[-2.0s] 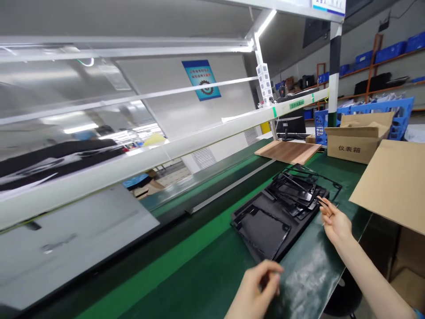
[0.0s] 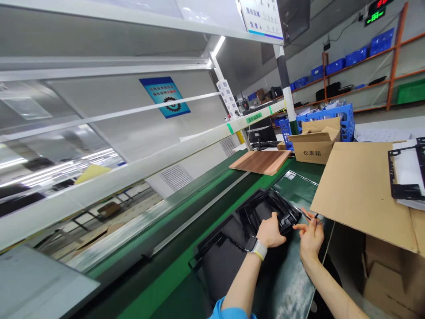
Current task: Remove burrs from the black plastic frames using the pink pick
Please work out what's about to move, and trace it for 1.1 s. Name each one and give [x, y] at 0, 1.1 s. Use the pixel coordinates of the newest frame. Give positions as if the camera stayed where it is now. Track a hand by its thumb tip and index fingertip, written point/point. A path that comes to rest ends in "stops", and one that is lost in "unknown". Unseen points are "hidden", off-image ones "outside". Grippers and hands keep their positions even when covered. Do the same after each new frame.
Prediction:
left hand: [286, 231]/[282, 221] [284, 242]/[280, 231]

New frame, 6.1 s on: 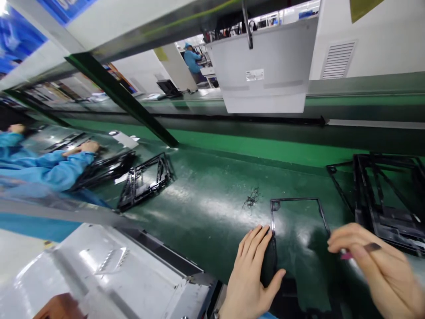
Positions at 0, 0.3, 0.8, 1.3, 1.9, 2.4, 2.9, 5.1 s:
pink pick: [355, 253] [296, 239] [300, 249] [299, 248] [298, 249] [298, 248] [298, 248] hidden
left hand: [275, 264]/[273, 234] [270, 261]/[273, 241] [269, 259]/[274, 240] stops
right hand: [333, 245]/[323, 255] [284, 243]/[285, 251] [282, 251]/[282, 260] [284, 249]/[281, 259] stops

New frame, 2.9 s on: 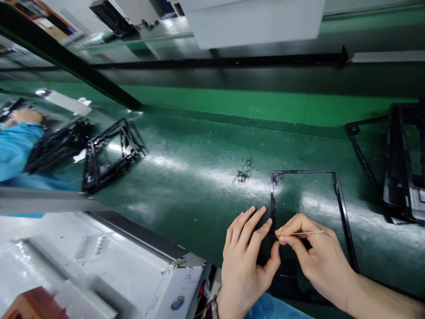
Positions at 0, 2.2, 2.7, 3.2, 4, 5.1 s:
black plastic frame: [310, 229] [313, 238] [313, 238] [311, 232] stops
pink pick: [304, 233] hidden hidden outside hidden hidden

